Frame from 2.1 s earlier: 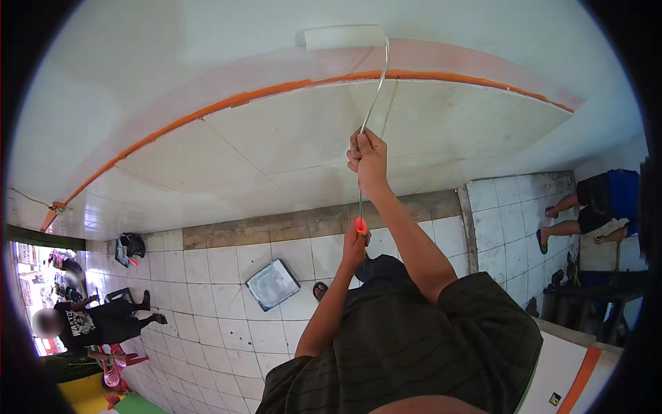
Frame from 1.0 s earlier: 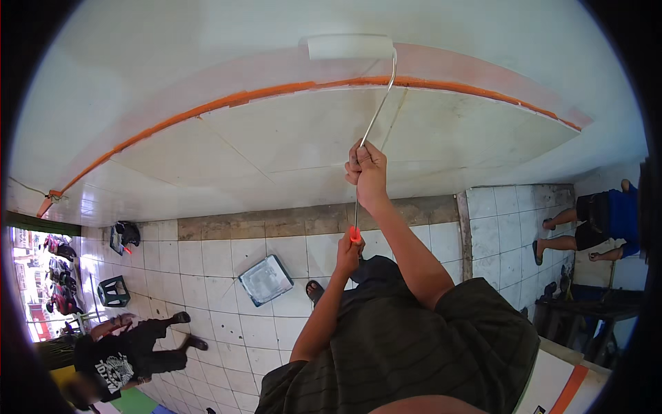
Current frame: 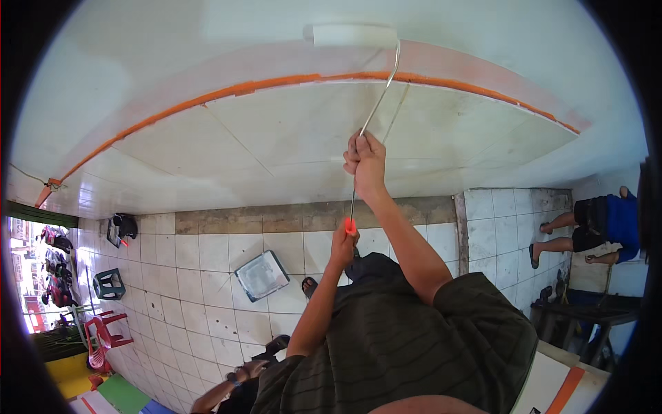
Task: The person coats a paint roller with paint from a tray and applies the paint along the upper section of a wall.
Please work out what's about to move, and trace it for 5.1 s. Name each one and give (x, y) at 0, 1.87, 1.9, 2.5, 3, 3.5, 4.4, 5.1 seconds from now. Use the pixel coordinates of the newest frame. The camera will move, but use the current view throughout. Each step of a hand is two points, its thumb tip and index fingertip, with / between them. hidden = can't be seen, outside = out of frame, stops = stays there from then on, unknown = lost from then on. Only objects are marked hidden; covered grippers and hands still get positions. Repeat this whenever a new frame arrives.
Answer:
long paint roller with orange handle: (367, 122) (408, 147) (408, 145) (409, 138) (407, 147) (406, 147) (467, 158) (435, 138)
left hand: (354, 228)/(353, 232) (389, 235)/(388, 237) (389, 235)/(388, 237) (385, 230)/(384, 232) (389, 237)/(387, 241) (386, 236)/(383, 238) (417, 253)/(416, 255) (414, 232)/(413, 235)
right hand: (359, 133)/(355, 148) (402, 149)/(397, 163) (402, 149)/(397, 163) (403, 143)/(399, 158) (402, 152)/(398, 166) (398, 157)/(395, 165) (467, 169)/(460, 179) (437, 148)/(436, 158)

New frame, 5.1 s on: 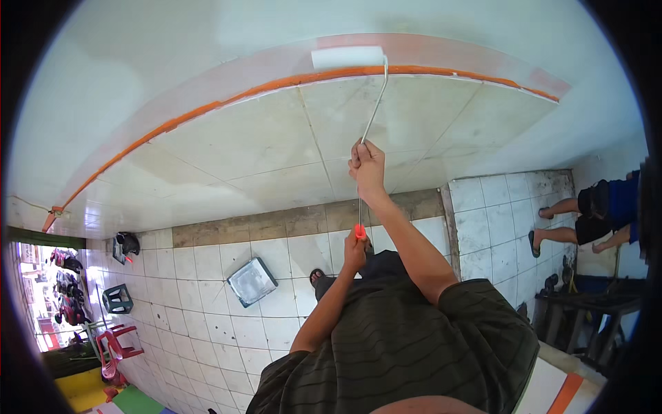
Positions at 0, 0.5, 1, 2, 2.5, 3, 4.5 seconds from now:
long paint roller with orange handle: (366, 132) (369, 134) (370, 132) (399, 140) (396, 130) (403, 118) (372, 135)
left hand: (364, 233)/(364, 236) (366, 234)/(365, 236) (366, 230)/(366, 233) (386, 233)/(383, 237) (382, 222)/(381, 229) (397, 215)/(397, 223) (374, 230)/(373, 234)
right hand: (357, 143)/(355, 155) (358, 144)/(357, 154) (360, 139)/(359, 150) (393, 146)/(389, 158) (391, 136)/(389, 148) (400, 127)/(396, 141) (365, 144)/(364, 156)

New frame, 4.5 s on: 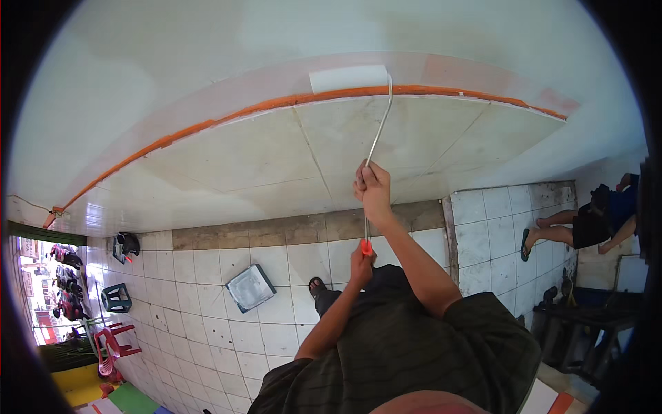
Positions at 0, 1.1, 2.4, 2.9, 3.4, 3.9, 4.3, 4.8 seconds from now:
long paint roller with orange handle: (371, 153) (436, 158) (438, 157) (459, 149) (480, 162) (462, 148) (461, 154) (460, 154)
left hand: (371, 248)/(370, 252) (420, 247)/(417, 242) (427, 259)/(428, 252) (424, 246)/(425, 240) (442, 255)/(440, 255) (440, 242)/(439, 241) (445, 246)/(444, 247) (446, 245)/(444, 246)
right hand: (363, 166)/(361, 178) (436, 163)/(431, 176) (438, 165)/(434, 176) (463, 160)/(456, 173) (481, 171)/(475, 180) (467, 154)/(465, 165) (469, 159)/(467, 170) (467, 161)/(466, 171)

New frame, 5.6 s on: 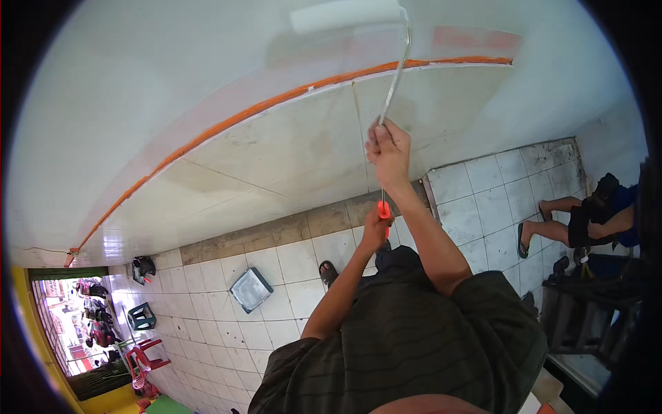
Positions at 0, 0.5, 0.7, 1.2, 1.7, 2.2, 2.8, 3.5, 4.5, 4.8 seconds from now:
long paint roller with orange handle: (385, 112) (394, 131) (393, 117) (392, 119) (392, 114) (387, 106) (433, 130) (436, 103) (448, 83) (476, 128)
left hand: (388, 218)/(386, 218) (402, 228)/(401, 229) (402, 217)/(401, 217) (402, 222)/(400, 222) (401, 219)/(399, 219) (403, 213)/(406, 210) (431, 225)/(429, 223) (441, 210)/(444, 203) (446, 198)/(447, 194) (448, 226)/(445, 225)
right hand: (377, 125)/(374, 141) (390, 139)/(389, 151) (390, 126)/(389, 139) (390, 129)/(389, 144) (390, 125)/(389, 140) (391, 120)/(389, 134) (434, 134)/(432, 146) (442, 112)/(440, 127) (457, 91)/(453, 107) (478, 135)/(473, 147)

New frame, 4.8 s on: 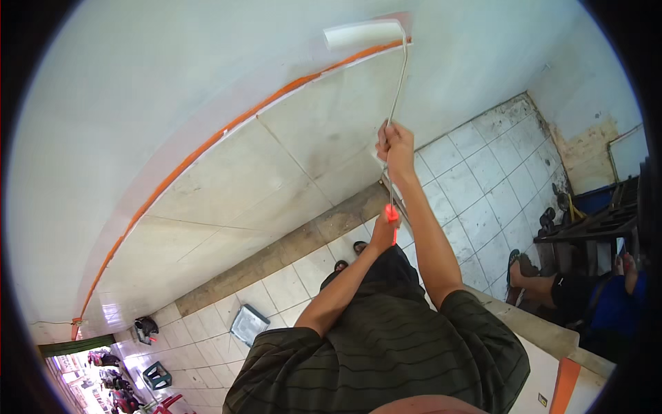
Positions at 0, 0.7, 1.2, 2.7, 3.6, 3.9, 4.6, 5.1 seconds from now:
long paint roller with orange handle: (391, 116) (386, 117) (386, 123) (396, 96) (394, 85) (399, 99) (391, 72) (402, 77)
left hand: (398, 216)/(395, 216) (414, 198)/(412, 197) (416, 201)/(414, 198) (427, 181)/(427, 172) (421, 172)/(425, 168) (428, 182)/(427, 172) (418, 174)/(420, 168) (400, 176)/(398, 174)
right hand: (385, 123)/(382, 136) (384, 114)/(386, 128) (385, 122)/(387, 132) (403, 97)/(405, 107) (407, 86)/(408, 98) (409, 99)/(412, 110) (408, 80)/(409, 90) (405, 80)/(404, 92)

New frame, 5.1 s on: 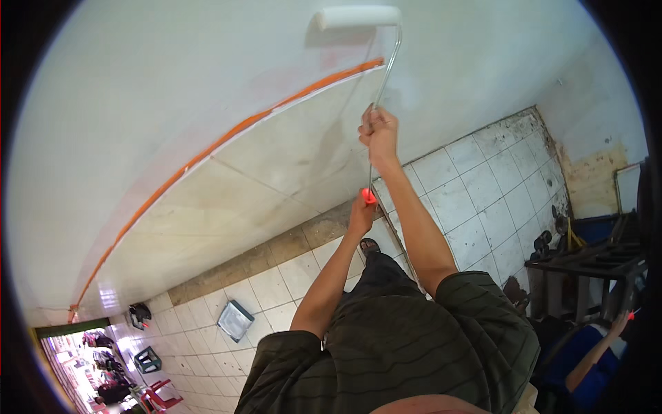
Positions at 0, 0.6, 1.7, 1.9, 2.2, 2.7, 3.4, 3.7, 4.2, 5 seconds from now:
long paint roller with orange handle: (378, 100) (366, 118) (379, 141) (378, 134) (380, 137) (387, 132) (379, 137) (379, 116) (324, 185) (233, 368)
left hand: (372, 203)/(370, 202) (355, 217)/(348, 212) (393, 250)/(393, 243) (395, 241)/(393, 238) (392, 239)/(390, 239) (393, 234)/(392, 234) (394, 229)/(390, 229) (396, 220)/(393, 217) (369, 257)/(365, 253) (250, 354)/(250, 346)
right hand: (372, 111)/(369, 125) (354, 128)/(353, 144) (376, 145)/(371, 164) (378, 135)/(372, 153) (377, 137)/(374, 156) (384, 131)/(378, 150) (373, 131)/(371, 150) (375, 118)/(372, 139) (311, 201)/(316, 213) (252, 363)/(248, 351)

